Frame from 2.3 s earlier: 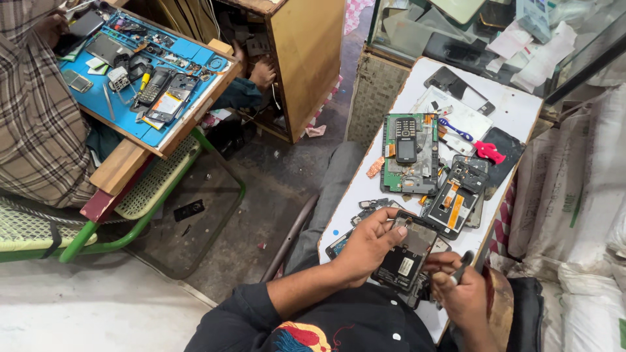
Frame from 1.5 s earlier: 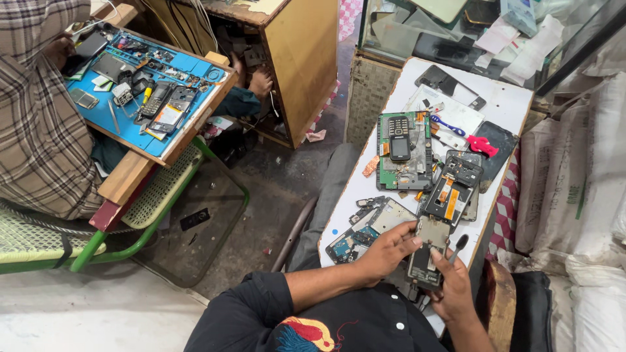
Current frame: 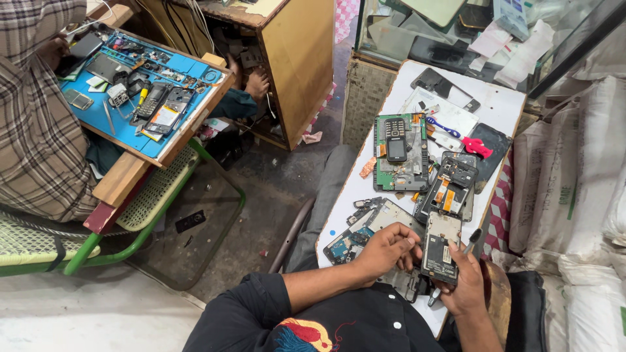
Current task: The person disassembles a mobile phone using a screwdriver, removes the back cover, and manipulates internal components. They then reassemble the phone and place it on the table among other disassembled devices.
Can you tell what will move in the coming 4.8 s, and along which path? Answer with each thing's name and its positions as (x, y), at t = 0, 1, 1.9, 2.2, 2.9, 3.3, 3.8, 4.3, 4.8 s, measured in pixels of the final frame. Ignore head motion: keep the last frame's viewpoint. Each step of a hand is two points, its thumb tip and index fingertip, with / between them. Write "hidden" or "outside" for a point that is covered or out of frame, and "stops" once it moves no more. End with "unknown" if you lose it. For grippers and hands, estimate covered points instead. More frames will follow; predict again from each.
black opened smartphone chassis: (440, 247) (439, 248) (435, 246) (434, 246) (434, 246) (428, 228) (413, 213) (423, 218) (422, 216)
black toothbrush: (458, 264) (457, 263) (453, 262) (453, 261) (453, 260) (449, 260) (463, 257) (444, 272) (448, 261)
left hand: (411, 240)/(416, 241) (409, 240)/(412, 241) (418, 246)/(419, 247) (420, 245)/(418, 245) (425, 259)/(422, 243) (415, 237)/(418, 225) (393, 215)/(407, 205) (401, 225)/(415, 209) (400, 223)/(415, 206)
right hand: (455, 245)/(441, 244) (452, 244)/(439, 244) (448, 245)/(436, 241) (447, 244)/(435, 243) (448, 243)/(435, 241) (455, 243)/(441, 232) (469, 252)/(465, 225) (447, 249)/(458, 226) (450, 254)/(455, 229)

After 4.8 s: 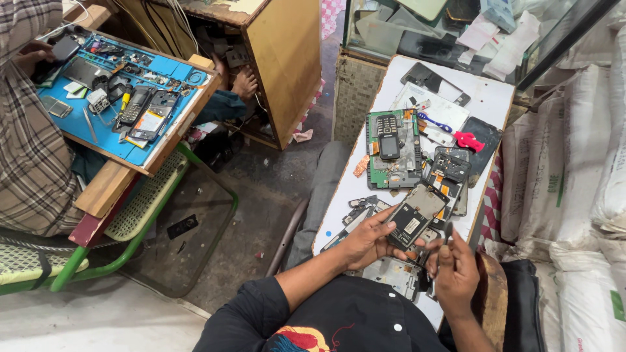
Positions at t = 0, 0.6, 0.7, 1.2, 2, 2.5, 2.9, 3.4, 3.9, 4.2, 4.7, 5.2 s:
black opened smartphone chassis: (415, 215) (421, 224) (422, 224) (421, 224) (421, 224) (421, 223) (422, 223) (422, 223) (422, 222) (418, 222) (412, 226) (420, 244)
black toothbrush: (441, 259) (419, 261) (420, 261) (419, 261) (420, 261) (420, 260) (420, 260) (421, 260) (421, 261) (423, 265) (406, 260) (407, 257)
left hand: (393, 222)/(408, 205) (398, 232)/(412, 216) (400, 236)/(414, 218) (402, 239)/(415, 217) (400, 239)/(414, 217) (401, 238)/(415, 216) (401, 237)/(415, 217) (402, 237)/(415, 217) (399, 231)/(413, 215) (395, 227)/(413, 214) (393, 230)/(411, 217) (391, 229)/(416, 233)
right hand: (443, 252)/(448, 227) (421, 257)/(423, 235) (421, 255)/(425, 234) (419, 255)/(425, 232) (418, 255)/(424, 231) (418, 254)/(424, 230) (419, 254)/(424, 231) (419, 254)/(424, 230) (418, 254)/(423, 230) (412, 257)/(416, 238) (416, 264)/(408, 241) (410, 264)/(403, 243)

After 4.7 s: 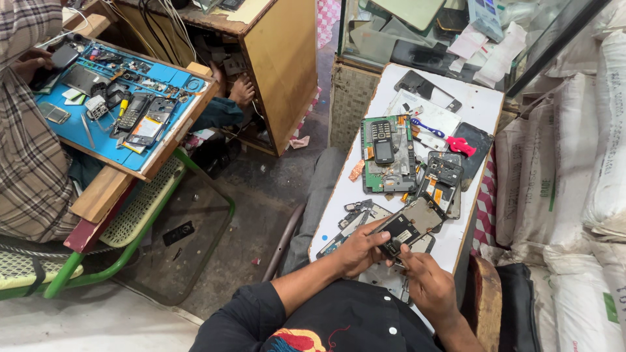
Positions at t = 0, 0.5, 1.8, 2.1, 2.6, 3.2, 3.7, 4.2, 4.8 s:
black opened smartphone chassis: (407, 228) (414, 245) (408, 235) (408, 232) (406, 231) (404, 230) (403, 231) (406, 233) (410, 236)
black toothbrush: (401, 262) (403, 259) (416, 250) (410, 255) (412, 254) (427, 248) (431, 246) (420, 248) (405, 251)
left hand: (388, 233)/(405, 220) (386, 231)/(411, 235) (384, 225)/(408, 218) (384, 222)/(407, 215) (384, 222)/(405, 212) (382, 223)/(404, 213) (384, 224)/(406, 214) (384, 223)/(408, 216) (386, 225)/(411, 219)
right hand: (411, 266)/(403, 242) (406, 266)/(398, 245) (415, 257)/(411, 233) (410, 261)/(403, 237) (414, 259)/(406, 238) (428, 256)/(419, 231) (427, 254)/(421, 229) (419, 256)/(410, 233) (411, 261)/(401, 238)

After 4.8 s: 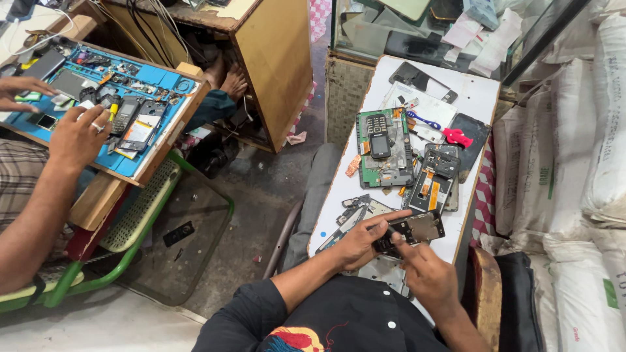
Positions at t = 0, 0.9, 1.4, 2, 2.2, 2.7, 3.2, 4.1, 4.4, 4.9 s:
black toothbrush: (403, 246) (434, 240) (440, 240) (447, 235) (430, 238) (429, 247) (428, 249) (430, 245) (438, 243) (432, 244)
left hand: (383, 221)/(409, 214) (383, 221)/(408, 213) (384, 221)/(409, 214) (383, 215)/(406, 210) (383, 218)/(405, 212) (389, 222)/(407, 216) (392, 227)/(411, 218) (380, 215)/(414, 216) (376, 212)/(411, 213) (372, 209)/(409, 211)
right hand: (409, 256)/(398, 233) (433, 244)/(431, 222) (434, 245)/(432, 222) (441, 234)/(437, 219) (433, 242)/(430, 224) (429, 250)/(427, 227) (427, 256)/(419, 231) (425, 247)/(420, 226) (433, 245)/(427, 224) (431, 246)/(420, 225)

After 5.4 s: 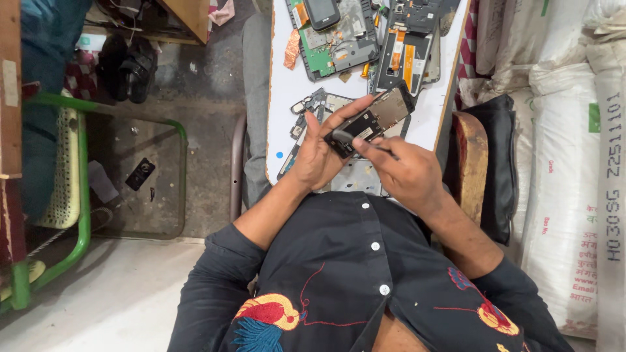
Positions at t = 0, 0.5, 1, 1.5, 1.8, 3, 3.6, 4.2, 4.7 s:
black opened smartphone chassis: (370, 120) (362, 111) (366, 93) (355, 116) (358, 119) (353, 115) (356, 120) (354, 116) (351, 116)
black toothbrush: (377, 148) (380, 145) (386, 148) (376, 156) (376, 163) (392, 148) (419, 134) (407, 138) (395, 145)
left hand: (304, 112)/(366, 102) (304, 106)/(347, 83) (321, 109)/(346, 85) (333, 129)/(351, 94) (325, 130)/(353, 98) (319, 123)/(345, 95) (323, 124)/(349, 96) (319, 121)/(346, 92) (320, 120)/(344, 92)
right hand: (378, 153)/(360, 137) (378, 155)/(355, 139) (382, 154)/(364, 141) (377, 170)/(363, 153) (376, 172)/(357, 156) (399, 156)/(376, 137) (422, 137)/(410, 120) (402, 142)/(402, 141) (396, 150)/(382, 133)

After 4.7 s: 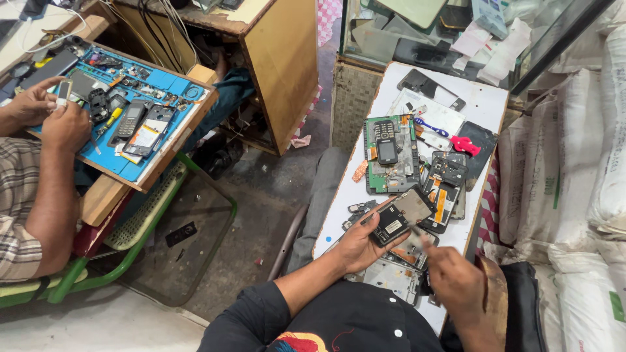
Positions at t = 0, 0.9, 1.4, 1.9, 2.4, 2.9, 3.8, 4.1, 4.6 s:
black opened smartphone chassis: (399, 217) (402, 218) (401, 218) (408, 228) stops
left hand: (376, 212)/(396, 199) (378, 215)/(398, 201) (378, 214)/(400, 200) (387, 224)/(410, 210) (392, 232)/(414, 218) (389, 230)/(413, 216) (384, 225)/(408, 212) (383, 224)/(408, 210) (389, 229)/(411, 214)
right hand: (430, 253)/(422, 235) (431, 253)/(424, 230) (422, 255)/(413, 242) (422, 255)/(417, 233) (435, 247)/(434, 241) (438, 248)/(437, 231) (436, 246)/(434, 234) (420, 255)/(414, 238) (434, 248)/(435, 233)

